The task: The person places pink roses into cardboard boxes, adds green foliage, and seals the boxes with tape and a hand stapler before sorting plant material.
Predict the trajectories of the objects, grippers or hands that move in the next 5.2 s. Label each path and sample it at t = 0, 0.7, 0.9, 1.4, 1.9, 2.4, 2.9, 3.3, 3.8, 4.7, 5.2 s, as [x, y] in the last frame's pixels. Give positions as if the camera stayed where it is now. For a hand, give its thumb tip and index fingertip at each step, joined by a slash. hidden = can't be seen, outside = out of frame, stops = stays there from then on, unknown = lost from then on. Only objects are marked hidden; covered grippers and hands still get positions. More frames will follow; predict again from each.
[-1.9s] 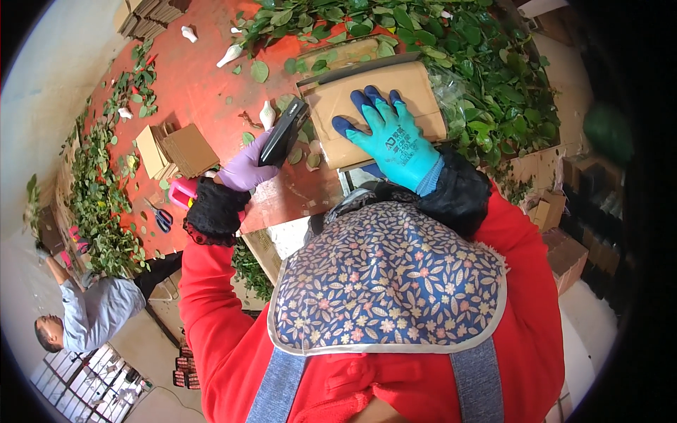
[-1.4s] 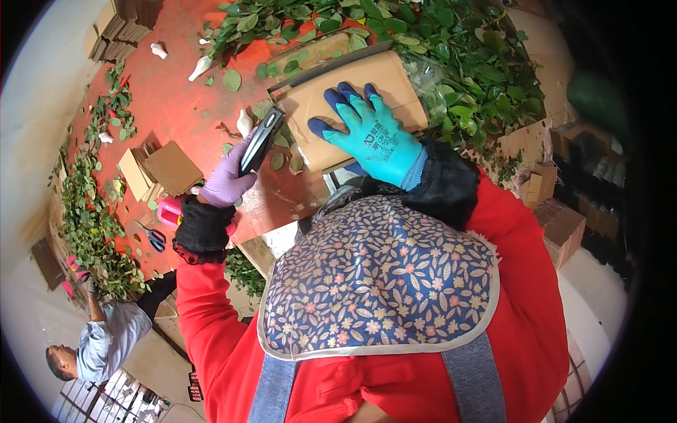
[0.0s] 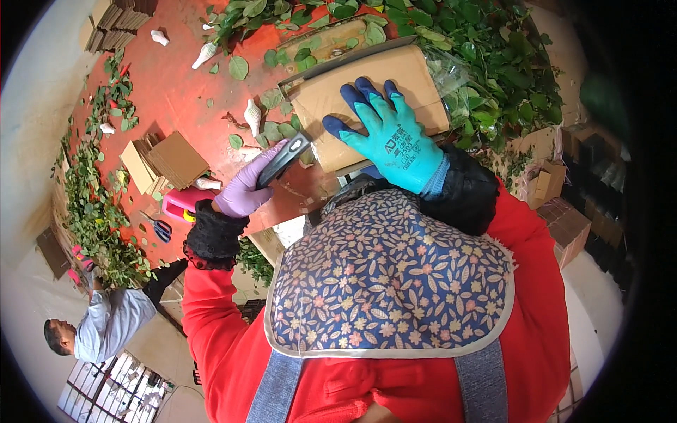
black hand stapler: [282, 161] [294, 145] [298, 139] [296, 133] [309, 164] [329, 154] [328, 148] [276, 120] [276, 134] [347, 80] [358, 68]
cardboard-wrapped rose bouquet: [411, 85] [409, 85] [408, 87] [388, 86] [411, 70] [418, 55] [416, 54] [419, 69] [429, 107] [393, 103] [378, 66]
left hand: [268, 193]/[286, 145] [262, 163]/[291, 136] [284, 165]/[283, 148] [279, 152]/[280, 139] [297, 163]/[295, 138] [324, 142]/[319, 126] [316, 130]/[319, 110] [297, 125]/[296, 116] [296, 137]/[298, 141] [364, 107]/[362, 102] [347, 121]/[330, 69]
right hand: [367, 140]/[330, 117] [364, 134]/[329, 113] [363, 133]/[329, 112] [418, 84]/[405, 55] [431, 69]/[421, 44] [442, 58]/[431, 35] [442, 55]/[434, 34] [440, 69]/[430, 45] [451, 120]/[442, 90] [403, 113]/[411, 72] [341, 104]/[338, 76]

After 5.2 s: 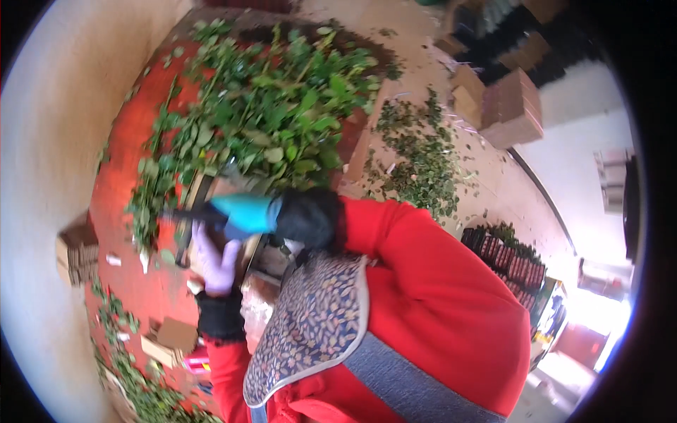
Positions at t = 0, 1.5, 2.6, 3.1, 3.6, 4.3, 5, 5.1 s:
black hand stapler: [199, 217] [273, 149] [242, 310] [249, 304] stops
cardboard-wrapped rose bouquet: [231, 186] [247, 199] [245, 206] stops
strip of clear tape: hidden hidden hidden hidden [282, 351] [258, 178] [295, 181] [297, 190]
left hand: [235, 242]/[202, 218] [275, 251]/[241, 210] [261, 296]/[258, 310] [222, 353]/[230, 352] [331, 345]/[336, 342] [311, 228]/[318, 231] [326, 191]/[337, 194] [324, 194]/[335, 197]
right hand: [229, 232]/[215, 215] [299, 170]/[305, 164] [258, 126]/[252, 136] [285, 232]/[267, 251] [243, 353]/[252, 352] [196, 149]/[198, 158] [226, 139]/[217, 147] [297, 144]/[289, 159]

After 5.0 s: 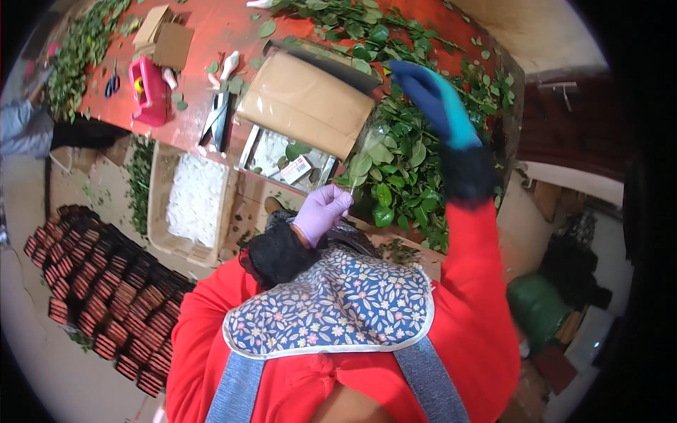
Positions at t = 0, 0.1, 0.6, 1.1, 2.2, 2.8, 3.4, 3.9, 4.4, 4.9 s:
cardboard-wrapped rose bouquet: [334, 114] [334, 114] [334, 114] [334, 114] [325, 116] [446, 176] [185, 271] [214, 384] [230, 421] [224, 402]
left hand: [350, 193]/[347, 203] [348, 191]/[344, 202] [355, 187]/[354, 194] [353, 154]/[345, 163] [233, 93]/[232, 83] [306, 210]/[283, 106] [201, 315]/[169, 298] [232, 401]/[229, 404] outside [228, 411]/[233, 415]
right hand: [401, 93]/[391, 83] [404, 167]/[389, 158] [385, 183]/[383, 176] [364, 190]/[356, 176] [333, 169]/[328, 151] [386, 168]/[372, 148] [167, 237]/[171, 243] [183, 372]/[193, 377] outside [223, 412]/[222, 411]

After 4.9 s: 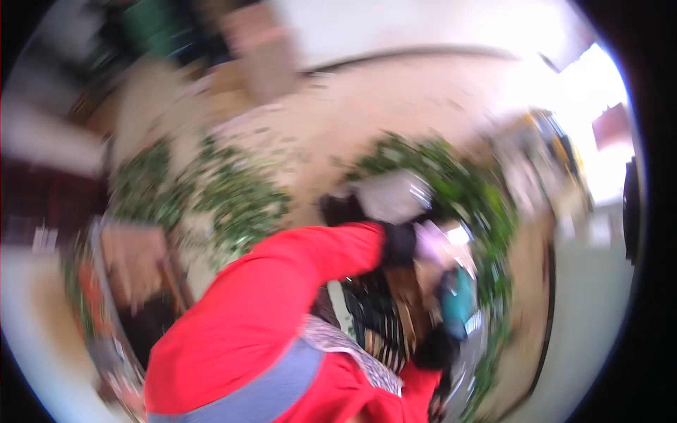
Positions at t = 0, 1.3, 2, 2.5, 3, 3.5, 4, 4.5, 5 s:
cardboard-wrapped rose bouquet: [436, 273] [452, 252] hidden hidden hidden hidden hidden hidden hidden
bunch of pink roses in white net sleeves: hidden hidden hidden hidden [137, 172] [147, 180] [139, 178] [114, 145] [64, 184]
left hand: [444, 264]/[465, 235] [326, 240]/[335, 221] [69, 266]/[63, 252] [93, 222]/[92, 218] [100, 226]/[101, 223] [101, 223]/[101, 224] [101, 223]/[100, 221] [101, 218]/[99, 217] [64, 199]/[69, 194]
right hand: [452, 273]/[460, 268] [492, 231]/[496, 220] [184, 207]/[189, 198] [142, 175]/[141, 178] [139, 181]/[139, 183] [144, 180]/[145, 182] [141, 169]/[142, 172] [109, 140]/[111, 139] [49, 163]/[52, 164]

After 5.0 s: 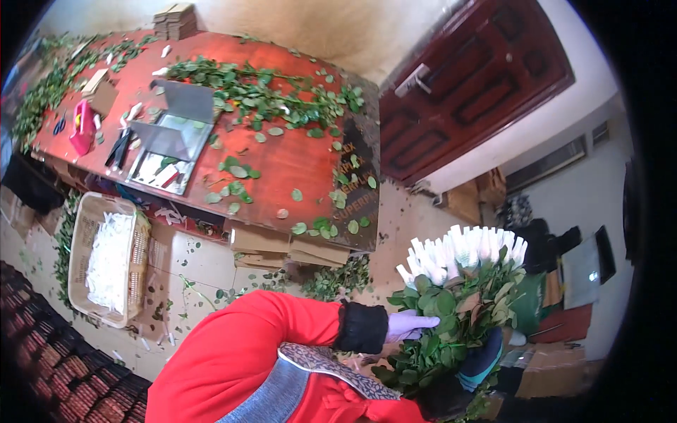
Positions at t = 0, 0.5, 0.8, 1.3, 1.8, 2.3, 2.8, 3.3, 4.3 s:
bunch of pink roses in white net sleeves: [457, 307] [406, 104] outside [239, 30] stops
blue-handled scissors: [59, 125] [59, 125] [59, 125] [59, 125] [59, 125] [59, 125] [59, 125] [59, 125] [76, 79]
left hand: [440, 320]/[434, 329] [366, 165]/[392, 138] [259, 8]/outside [201, 57]/[204, 65] [104, 198]/[115, 201] [136, 359]/[145, 361] [128, 329]/[137, 331] [57, 197]/[55, 194] [73, 89]/[82, 83]
right hand: [500, 330]/[495, 313] [511, 109]/[492, 84] outside [232, 38]/[237, 41] [257, 50]/[257, 45] [290, 119]/[289, 114] [212, 143]/[214, 132] [248, 126]/[252, 122] [148, 64]/[152, 56]

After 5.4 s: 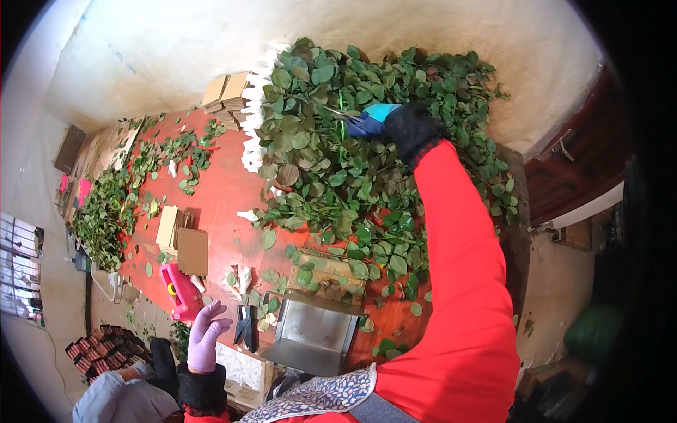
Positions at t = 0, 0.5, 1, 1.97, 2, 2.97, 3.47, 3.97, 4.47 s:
blue-handled scissors: [354, 122] [362, 121] [364, 118] [364, 119] [360, 119] [363, 119] [336, 143] [212, 319] [203, 341]
left hand: [217, 324]/[216, 304] [224, 321]/[222, 302] [230, 324]/[228, 305] [234, 318]/[234, 301] [235, 319]/[235, 303] [237, 320]/[239, 305] [244, 326]/[241, 299] [190, 306]/[209, 297] [185, 326]/[200, 319]
right hand: [347, 128]/[363, 128] [361, 133]/[377, 129] [365, 129]/[381, 129] [356, 125]/[373, 127] [355, 125]/[373, 127] [359, 126]/[377, 133] [340, 163]/[347, 160] [318, 174]/[313, 165] [343, 138]/[344, 140]

